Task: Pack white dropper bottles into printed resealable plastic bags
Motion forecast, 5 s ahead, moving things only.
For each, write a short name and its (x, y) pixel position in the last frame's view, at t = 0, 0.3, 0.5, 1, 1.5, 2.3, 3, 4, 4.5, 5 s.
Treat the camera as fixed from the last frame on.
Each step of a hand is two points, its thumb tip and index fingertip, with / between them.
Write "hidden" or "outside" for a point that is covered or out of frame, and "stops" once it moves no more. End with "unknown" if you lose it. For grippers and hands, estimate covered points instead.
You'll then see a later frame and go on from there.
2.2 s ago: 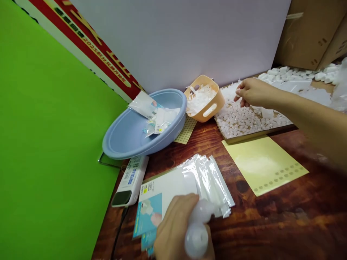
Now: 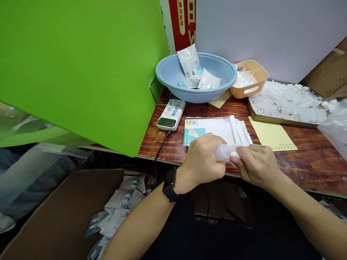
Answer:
pair of white dropper bottles: (223, 152) (233, 154) (232, 144) (243, 149) (250, 153) (259, 159) (277, 166) (281, 124) (278, 125) (276, 126)
small white bottle cap: (255, 153) (255, 154) (259, 147) (255, 153) (261, 155) (268, 160) (282, 167) hidden hidden hidden
left hand: (222, 154)/(226, 153) (228, 146)/(229, 139) (220, 137)/(223, 135) (239, 142)/(235, 136) (243, 140)/(241, 139) (253, 144)/(251, 143) (273, 152)/(269, 149) (294, 131)/(291, 129) (289, 131)/(285, 129) (288, 125)/(284, 126)
right hand: (230, 158)/(237, 164) (253, 145)/(242, 149) (253, 152)/(255, 141) (253, 157)/(251, 157) (258, 161)/(261, 156) (282, 150)/(269, 176) (278, 169)/(273, 162) (283, 144)/(278, 145) (285, 145)/(277, 145) (287, 143)/(287, 147)

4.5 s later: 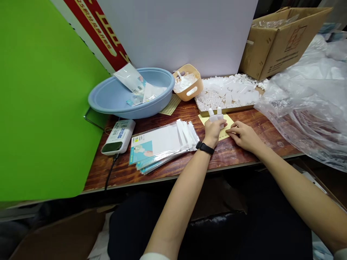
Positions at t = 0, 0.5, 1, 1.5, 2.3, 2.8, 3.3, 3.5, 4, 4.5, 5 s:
pair of white dropper bottles: (216, 118) (215, 119) (214, 116) (209, 115) (203, 117) (205, 115) (227, 112) (226, 110) (201, 129) (182, 144) (178, 134)
left hand: (226, 120)/(222, 119) (223, 115)/(221, 117) (209, 108)/(217, 110) (203, 108)/(212, 109) (198, 108)/(205, 111) (201, 104)/(209, 108) (240, 110)/(234, 112) (244, 106)/(233, 100) (177, 157)/(178, 154) (165, 160)/(172, 152) (175, 162)/(174, 148)
right hand: (229, 133)/(226, 135) (230, 131)/(231, 134) (220, 119)/(219, 121) (214, 119)/(210, 119) (208, 126)/(198, 118) (228, 119)/(225, 114) (242, 106)/(229, 111) (241, 101)/(229, 109) (202, 113)/(205, 122) (174, 128)/(183, 139) (179, 118)/(187, 133)

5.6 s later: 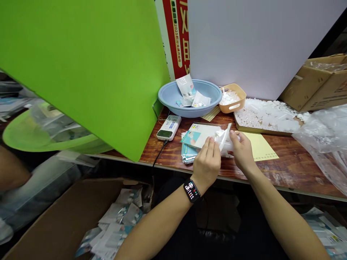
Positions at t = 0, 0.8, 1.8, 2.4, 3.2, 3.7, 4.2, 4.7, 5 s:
printed resealable plastic bag: (206, 139) (208, 137) (206, 144) (218, 146) (212, 152) (223, 165) (222, 164) (226, 165) (228, 165)
left hand: (213, 153)/(220, 142) (224, 154)/(233, 141) (210, 151)/(215, 132) (231, 157)/(235, 145) (225, 166)/(227, 143) (220, 144)/(217, 140) (218, 143)/(218, 138) (223, 146)/(229, 146) (223, 146)/(229, 149)
right hand: (230, 130)/(229, 138) (232, 129)/(225, 135) (234, 164)/(226, 146) (232, 168)/(225, 168) (240, 158)/(233, 145) (233, 154)/(233, 138) (232, 155)/(229, 144) (244, 144)/(241, 146) (246, 142)/(243, 143)

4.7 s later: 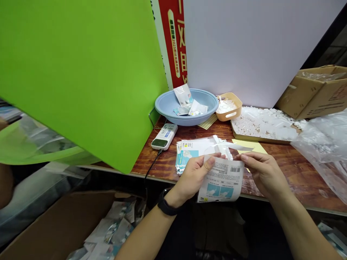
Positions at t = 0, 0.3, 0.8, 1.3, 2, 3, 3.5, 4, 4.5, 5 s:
printed resealable plastic bag: (221, 179) (223, 179) (219, 183) (216, 180) (220, 185) (207, 189) (205, 194) (206, 198) (212, 196) (218, 191)
white adhesive backing strip: (234, 147) (228, 145) (222, 151) (220, 146) (224, 150) (211, 153) (217, 171) (213, 197) hidden hidden
left hand: (217, 158)/(224, 157) (217, 158)/(224, 160) (216, 159)/(222, 163) (213, 157)/(217, 159) (215, 159)/(220, 161) (195, 173)/(197, 155) (194, 174)/(195, 160) (187, 179)/(190, 182) (197, 184)/(201, 176) (211, 179)/(216, 162)
right hand: (239, 155)/(236, 157) (241, 153)/(239, 153) (237, 169)/(235, 167) (235, 162)/(241, 154) (238, 167)/(244, 172) (222, 172)/(229, 177) (225, 177)/(225, 172) (238, 186)/(227, 188) (233, 187)/(234, 186) (220, 182)/(223, 183)

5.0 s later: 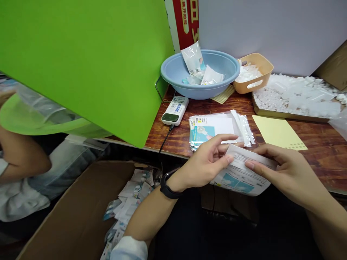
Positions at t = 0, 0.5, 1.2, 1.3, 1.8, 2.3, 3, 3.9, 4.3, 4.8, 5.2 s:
printed resealable plastic bag: (243, 170) (245, 167) (242, 165) (244, 163) (249, 178) (248, 171) (254, 174) (257, 183) (252, 169) (256, 170) (250, 164)
left hand: (237, 158)/(241, 138) (240, 158)/(240, 160) (237, 155)/(237, 159) (240, 156)/(241, 160) (244, 171)/(238, 177) (244, 167)/(232, 171) (243, 159)/(237, 166) (250, 175)/(243, 184) (234, 156)/(230, 165) (243, 157)/(242, 167) (240, 157)/(242, 166)
right hand: (246, 161)/(247, 161) (252, 159)/(252, 157) (250, 156)/(249, 150) (249, 154)/(247, 145) (240, 162)/(242, 169) (244, 155)/(240, 148) (250, 171)/(243, 156) (248, 167)/(247, 163) (251, 180)/(243, 171) (248, 162)/(243, 161) (243, 163)/(240, 167)

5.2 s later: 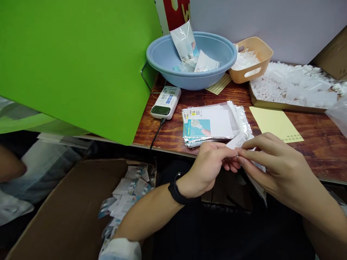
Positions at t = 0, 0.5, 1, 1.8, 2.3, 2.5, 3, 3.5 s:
printed resealable plastic bag: (250, 160) (246, 150) (239, 135) (237, 130) (238, 134) (236, 135) (239, 133) (241, 128)
left hand: (238, 153)/(241, 163) (241, 153)/(240, 167) (242, 151)/(250, 173) (240, 154)/(258, 171) (241, 153)/(264, 161) (241, 153)/(261, 158) (241, 154)/(261, 164) (233, 153)/(239, 167)
right hand: (241, 160)/(238, 164) (242, 159)/(240, 164) (250, 163)/(243, 156) (245, 157)/(238, 158) (251, 152)/(245, 159) (252, 151)/(246, 159) (256, 147)/(251, 151) (267, 146)/(267, 134)

